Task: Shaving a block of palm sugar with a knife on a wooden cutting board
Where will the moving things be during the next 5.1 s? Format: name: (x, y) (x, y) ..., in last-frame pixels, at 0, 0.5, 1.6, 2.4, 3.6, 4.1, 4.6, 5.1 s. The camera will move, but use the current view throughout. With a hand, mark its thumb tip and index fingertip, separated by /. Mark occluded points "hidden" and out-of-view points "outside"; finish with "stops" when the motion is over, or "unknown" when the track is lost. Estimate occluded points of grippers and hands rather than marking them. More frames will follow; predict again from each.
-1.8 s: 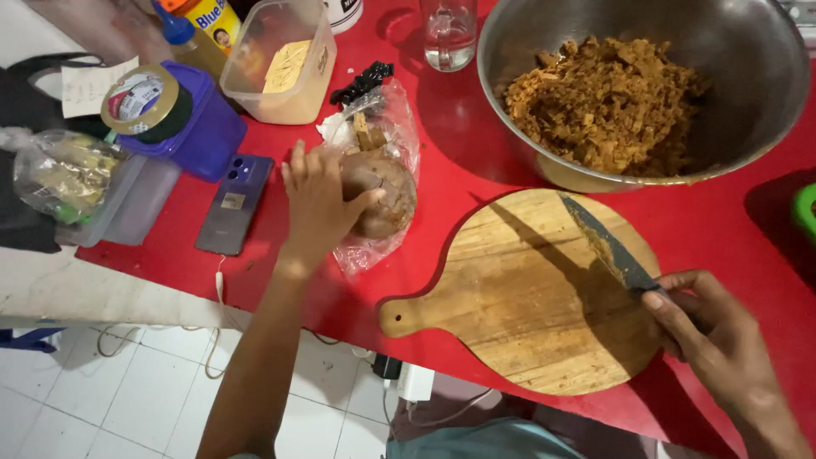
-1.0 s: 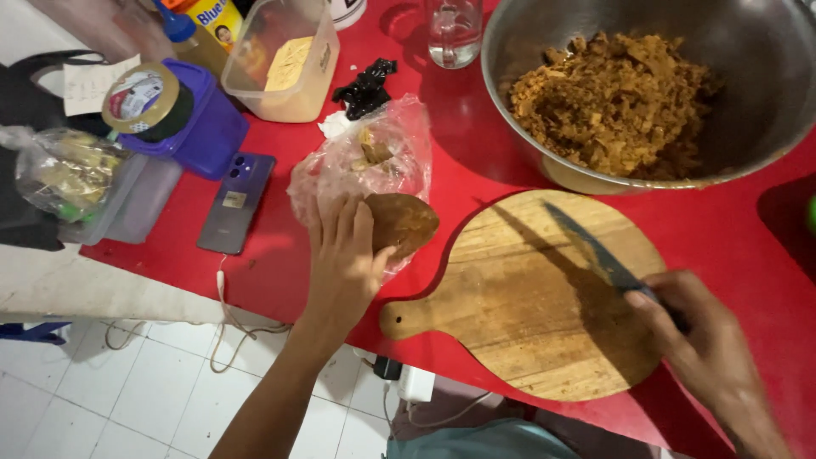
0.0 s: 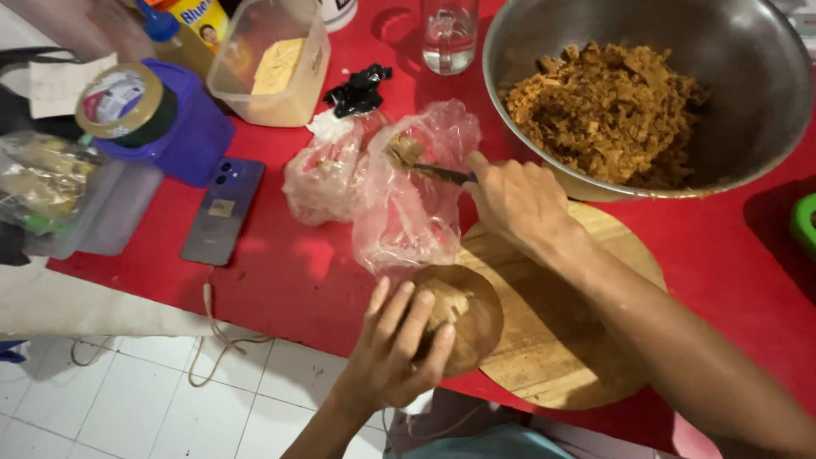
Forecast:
round brown palm sugar block: (449, 319) (544, 349) (572, 330) (562, 320) (570, 313) stops
knife with black handle: (456, 176) (460, 188) (731, 364) (701, 382) (697, 366) (691, 364) (708, 367) (699, 360)
tan dried leaf scrap: (445, 306) (556, 333) (608, 336) (608, 336) (608, 336) (608, 331) stops
left hand: (441, 340)/(447, 330) (561, 369)/(567, 354) (606, 393)/(587, 309) (568, 380)/(572, 270) (601, 350)/(619, 292) (600, 351)/(615, 318) (584, 351)/(607, 305) (588, 349)/(620, 310)
right hand: (469, 185)/(476, 158) (498, 179)/(492, 177) (759, 395)/(757, 361) (722, 408)/(726, 384) (713, 393)/(717, 371) (707, 392)/(712, 368) (730, 394)/(731, 370) (713, 383)/(715, 357)

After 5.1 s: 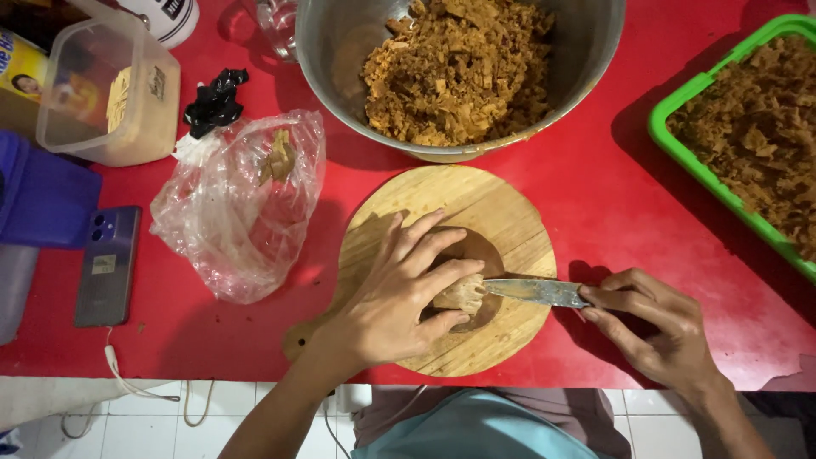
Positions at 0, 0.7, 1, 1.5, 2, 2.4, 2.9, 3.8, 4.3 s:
knife with black handle: (570, 295) (570, 290) (571, 280) (589, 275) (573, 280) (554, 274) (557, 266) (531, 254) (504, 274)
tan dried leaf scrap: (463, 293) (460, 291) (462, 291) (455, 306) (336, 233) (261, 187) (267, 170) stops
left hand: (462, 313)/(479, 268) (453, 316)/(460, 259) (454, 314)/(459, 260) (450, 299)/(447, 298) (423, 316)/(430, 321) (248, 200)/(230, 162) (486, 334)/(423, 242) (480, 336)/(435, 232) (468, 354)/(450, 238)
right hand: (585, 315)/(583, 289) (592, 310)/(586, 285) (595, 299)/(587, 278) (632, 293)/(624, 265) (609, 301)/(601, 275) (585, 298)/(578, 267) (585, 289)/(577, 271) (564, 290)/(553, 252) (587, 311)/(520, 279)

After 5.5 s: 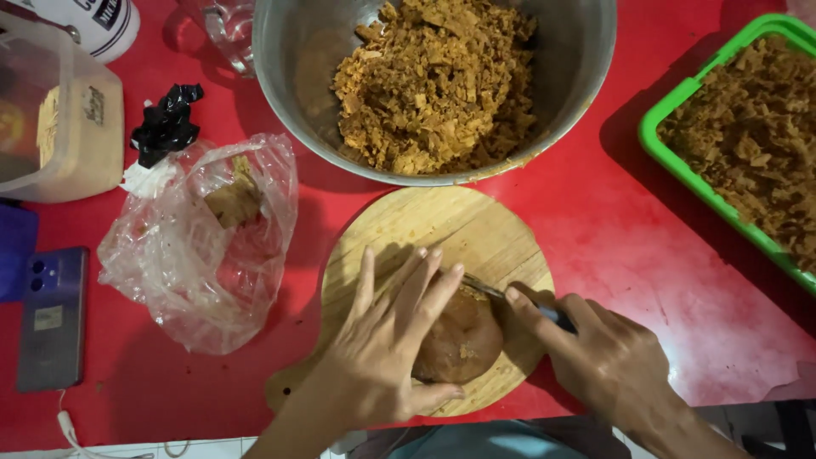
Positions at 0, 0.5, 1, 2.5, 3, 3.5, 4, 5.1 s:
knife with black handle: (497, 295) (494, 299) (492, 284) (493, 281) (484, 279) (492, 296) (487, 289) (499, 286)
left hand: (461, 396)/(457, 271) (456, 394)/(454, 272) (456, 398)/(455, 253) (455, 393)/(448, 254) (458, 396)/(443, 252) (458, 398)/(444, 268) (456, 395)/(438, 256) (454, 401)/(462, 252)
right hand: (560, 320)/(512, 297) (558, 324)/(509, 305) (534, 321)/(507, 289) (553, 314)/(506, 280) (522, 316)/(496, 277) (567, 319)/(508, 298) (523, 322)/(501, 292) (557, 321)/(520, 292)

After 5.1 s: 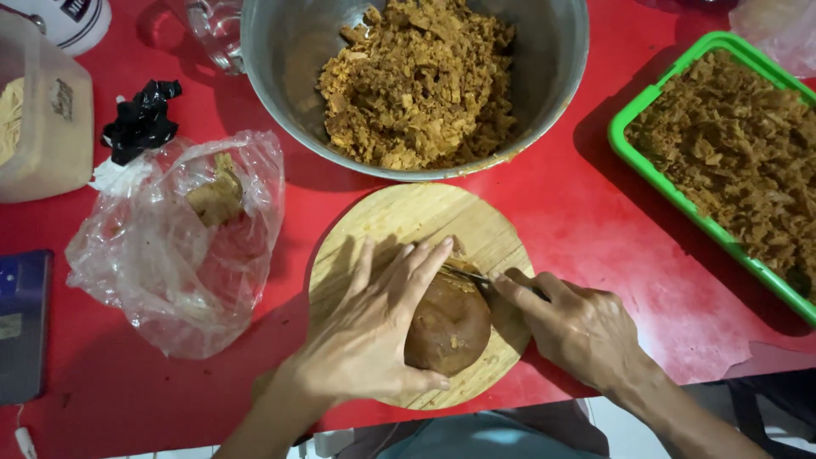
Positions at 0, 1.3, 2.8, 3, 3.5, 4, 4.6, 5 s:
round brown palm sugar block: (440, 325) (441, 329) (449, 337) stops
knife with black handle: (482, 279) (472, 274) (480, 292) (478, 287) (484, 298) (480, 291) (482, 285) (488, 301)
left hand: (443, 390)/(450, 243) (476, 371)/(421, 261) (458, 391)/(428, 261) (454, 392)/(429, 256) (459, 390)/(440, 283) (459, 388)/(434, 263) (456, 393)/(434, 258) (458, 390)/(443, 270)
right hand: (537, 311)/(502, 284) (503, 310)/(488, 278) (534, 320)/(495, 295) (518, 325)/(491, 292) (553, 319)/(499, 298) (542, 315)/(495, 294) (541, 311)/(499, 284) (553, 332)/(505, 303)

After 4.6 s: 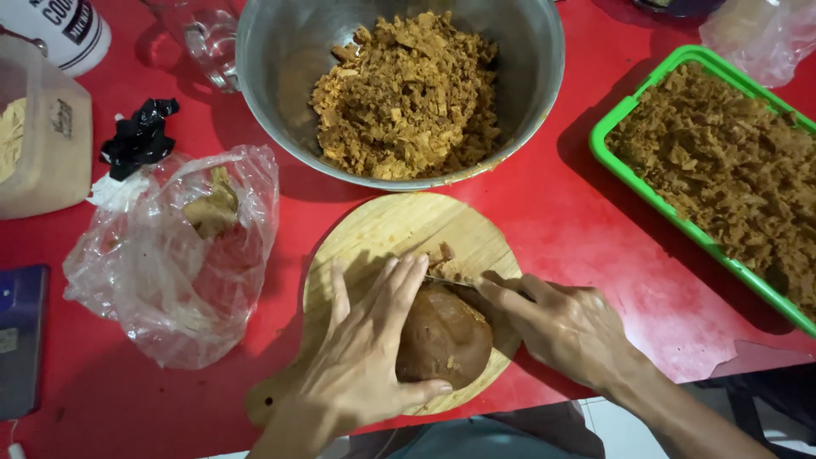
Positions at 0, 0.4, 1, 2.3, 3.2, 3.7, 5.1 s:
knife with black handle: (469, 286) (476, 301) (474, 296) (464, 290) (476, 302) stops
left hand: (445, 392)/(420, 259) (447, 389)/(429, 270) (446, 391)/(426, 257) (449, 388)/(421, 275) (445, 386)/(436, 281) (445, 386)/(424, 277) (440, 388)/(422, 272)
right hand: (527, 310)/(485, 285) (539, 330)/(491, 302) (525, 321)/(488, 300) (506, 312)/(479, 289) (542, 325)/(495, 303) (540, 324)/(484, 307) (541, 326)/(489, 309)

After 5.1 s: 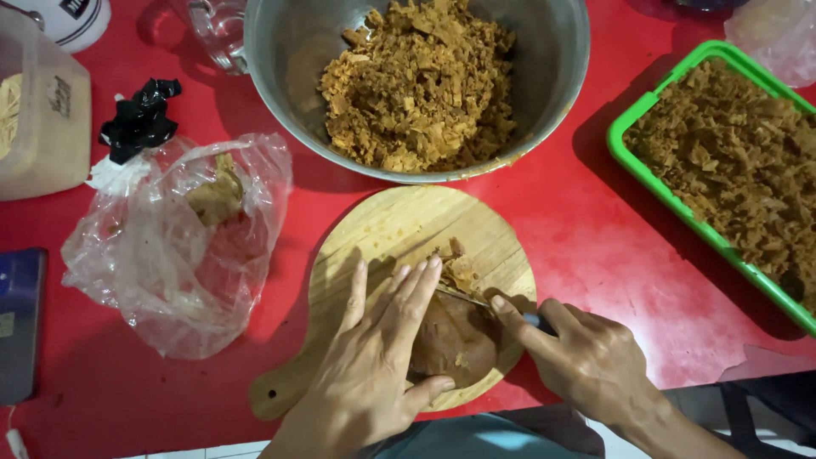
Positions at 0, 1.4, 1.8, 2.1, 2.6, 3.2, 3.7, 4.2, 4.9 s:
knife with black handle: (486, 305) (475, 296) (471, 289) (470, 286) (495, 304) (488, 302) (488, 285) (485, 291) (482, 276)
left hand: (448, 386)/(436, 269) (451, 386)/(429, 276) (447, 388)/(419, 257) (446, 391)/(415, 249) (453, 404)/(454, 273) (450, 397)/(443, 253) (451, 398)/(439, 244) (445, 394)/(424, 270) (494, 384)/(416, 294)
right hand: (552, 326)/(500, 307) (530, 314)/(488, 297) (503, 324)/(488, 293) (507, 316)/(485, 291) (561, 336)/(519, 309) (544, 328)/(502, 306) (535, 313)/(504, 288) (505, 329)/(487, 295) (509, 301)/(491, 271)

